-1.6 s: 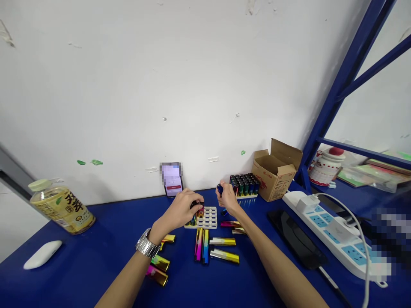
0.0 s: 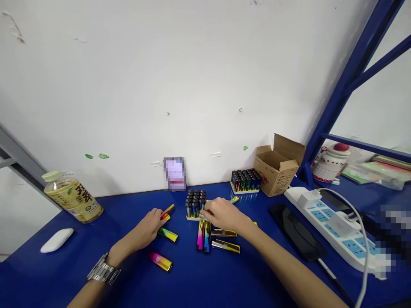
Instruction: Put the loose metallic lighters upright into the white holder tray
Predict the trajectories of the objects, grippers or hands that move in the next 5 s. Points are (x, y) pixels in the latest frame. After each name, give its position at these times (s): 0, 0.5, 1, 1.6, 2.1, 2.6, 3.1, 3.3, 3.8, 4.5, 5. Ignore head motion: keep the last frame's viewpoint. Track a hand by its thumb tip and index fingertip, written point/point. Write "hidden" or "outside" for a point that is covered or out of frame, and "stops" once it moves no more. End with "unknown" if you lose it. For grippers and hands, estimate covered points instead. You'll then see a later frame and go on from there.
red-gold metallic lighter: (167, 211) (175, 201) (210, 188) (223, 190) (225, 195) (225, 195) (222, 196) (222, 193) (211, 195) (211, 197) (210, 186)
yellow-gold metallic lighter: (164, 221) (175, 206) (186, 192) (189, 187) (187, 184) (188, 190) (186, 190) (196, 188) (202, 207) stops
left hand: (166, 217)/(163, 224) (172, 207)/(173, 207) (191, 195)/(188, 190) (200, 188)/(195, 188) (194, 180)/(195, 184) (193, 184)/(184, 197) (196, 185)/(186, 198) (201, 187)/(201, 192) (205, 206)/(203, 208) (205, 205)/(204, 204) (186, 195)/(188, 203)
right hand: (202, 210)/(212, 220) (189, 211)/(180, 199) (198, 196)/(205, 191) (220, 184)/(221, 193) (225, 186)/(225, 198) (226, 185)/(224, 199) (225, 184)/(219, 200) (222, 185)/(219, 192) (212, 191)/(210, 195) (213, 195)/(210, 200) (224, 196)/(214, 191)

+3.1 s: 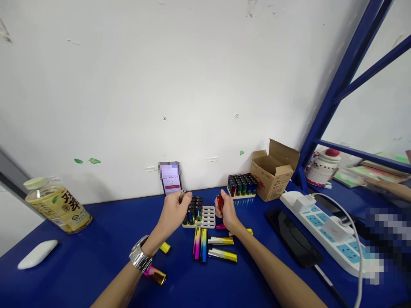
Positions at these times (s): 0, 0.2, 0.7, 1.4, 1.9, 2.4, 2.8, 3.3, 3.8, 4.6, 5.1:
red-gold metallic lighter: (220, 203) (219, 200) (209, 201) (208, 204) (207, 191) stops
yellow-gold metallic lighter: (182, 198) (192, 195) (199, 214) (198, 218) (199, 217) (199, 217) (199, 217) (199, 217) hidden hidden hidden
green-gold metallic lighter: (164, 247) (164, 247) (164, 247) (164, 247) (164, 247) (167, 225) (170, 220) (179, 219) (183, 207) (183, 221) (182, 231)
blue-gold metallic lighter: (232, 207) (232, 207) (232, 207) (232, 207) (227, 208) (223, 209) (218, 204) (215, 209) (214, 200) (213, 219) (216, 218)
white holder tray: (199, 219) (199, 219) (199, 219) (199, 219) (199, 219) (199, 219) (199, 219) (198, 220) (201, 206) stops
left hand: (193, 191)/(183, 205) (198, 193)/(198, 198) (202, 213)/(200, 215) (202, 212)/(200, 210) (182, 202)/(184, 210) (167, 228)/(162, 227) (175, 214)/(172, 217) (185, 215)/(182, 221) (192, 204)/(186, 210) unknown
right hand: (222, 189)/(216, 206) (219, 191)/(216, 198) (209, 197)/(207, 201) (210, 201)/(206, 206) (221, 202)/(211, 196) (225, 211)/(222, 208) (220, 212)/(219, 210) (218, 212)/(217, 214) (215, 203)/(214, 203) (208, 208)/(214, 217) (216, 198)/(216, 216)

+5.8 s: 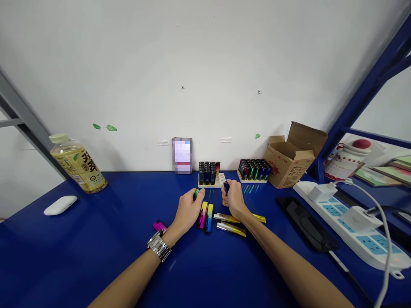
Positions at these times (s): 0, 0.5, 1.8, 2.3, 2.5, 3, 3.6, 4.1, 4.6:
green-gold metallic lighter: (195, 195) (196, 195) (220, 172) (219, 172) stops
blue-gold metallic lighter: (226, 187) (226, 166) hidden hidden (223, 167) stops
pink-gold metallic lighter: (239, 200) (239, 200) (239, 200) (239, 200) (239, 200) (222, 191) (236, 187) (236, 187) (230, 184)
left hand: (203, 188)/(198, 202) (204, 189)/(197, 203) (205, 204)/(205, 205) (205, 205)/(206, 204) (206, 205)/(206, 204) (206, 200)/(204, 200) (204, 203)/(200, 207) (205, 203)/(201, 207) (205, 200)/(202, 202)
right hand: (227, 180)/(226, 189) (228, 162)/(225, 163) (225, 169)/(221, 166) (224, 168)/(221, 169) (221, 172)/(224, 173) (225, 196)/(229, 195) (237, 175)/(237, 190) (238, 172)/(233, 188) (228, 177)/(224, 180)

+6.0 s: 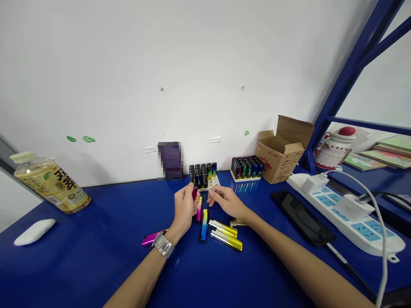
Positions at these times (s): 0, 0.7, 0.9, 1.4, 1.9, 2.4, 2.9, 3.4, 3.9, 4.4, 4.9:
pink-gold metallic lighter: (194, 194) (212, 186) (218, 176) (215, 170) stops
pink-gold metallic lighter: (199, 209) (199, 209) (199, 209) (199, 209) (200, 207) (212, 187) (217, 183) (225, 186) (217, 189) (218, 181) (220, 185)
left hand: (195, 183)/(197, 197) (210, 191)/(213, 185) (184, 173)/(186, 175) (166, 154)/(165, 155) (202, 205)/(196, 210) (202, 187)/(204, 192) (193, 193)/(196, 201) (194, 199)/(198, 207) (196, 202)/(199, 210) stops
right hand: (208, 192)/(209, 200) (211, 189)/(209, 192) (223, 173)/(221, 178) (222, 174)/(215, 169) (214, 192)/(210, 191) (212, 192)/(207, 171) (217, 185)/(211, 178) (220, 186)/(216, 184) (215, 191)/(208, 185) (222, 191)/(207, 179) (219, 193)/(209, 186)

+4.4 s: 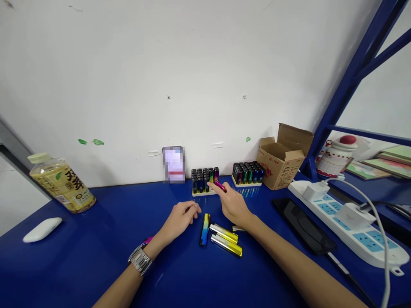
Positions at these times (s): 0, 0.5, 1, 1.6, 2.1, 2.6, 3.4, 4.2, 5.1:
pink-gold metallic lighter: (220, 186) (221, 189) (220, 189) (221, 189) (219, 191) (218, 192) (220, 191) (217, 180) (212, 178)
right hand: (223, 195)/(209, 183) (221, 198)/(210, 190) (221, 198)/(211, 192) (221, 198)/(211, 192) (219, 199)/(208, 189) (217, 200)/(210, 195) (218, 199)/(209, 192) (213, 176)/(221, 178) (211, 179)/(212, 172)

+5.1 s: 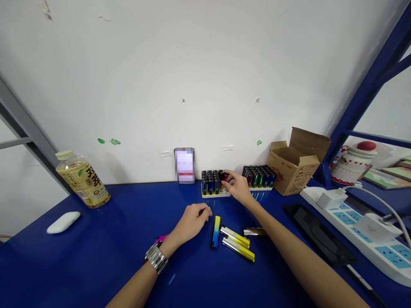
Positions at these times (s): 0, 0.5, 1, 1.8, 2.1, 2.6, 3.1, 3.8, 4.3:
pink-gold metallic lighter: (161, 239) (161, 239) (161, 239) (204, 200) (203, 199) (204, 195) (205, 201) (208, 203) (210, 204)
silver-gold metallic lighter: (254, 232) (254, 232) (254, 232) (232, 201) (235, 195) (233, 197) (234, 195) (250, 196) (248, 193)
left hand: (209, 207)/(211, 218) (209, 204)/(210, 214) (197, 204)/(194, 213) (205, 201)/(201, 199) (202, 197)/(197, 193) (201, 192)/(202, 200) (204, 199)/(197, 210) (208, 199)/(199, 213) (210, 200)/(200, 213)
right hand: (222, 181)/(222, 174) (220, 178)/(224, 177) (226, 183)/(226, 186) (226, 204)/(227, 203) (230, 199)/(230, 198) (230, 203)/(226, 199) (231, 200)/(226, 196) (243, 187)/(244, 205) (243, 187)/(241, 200)

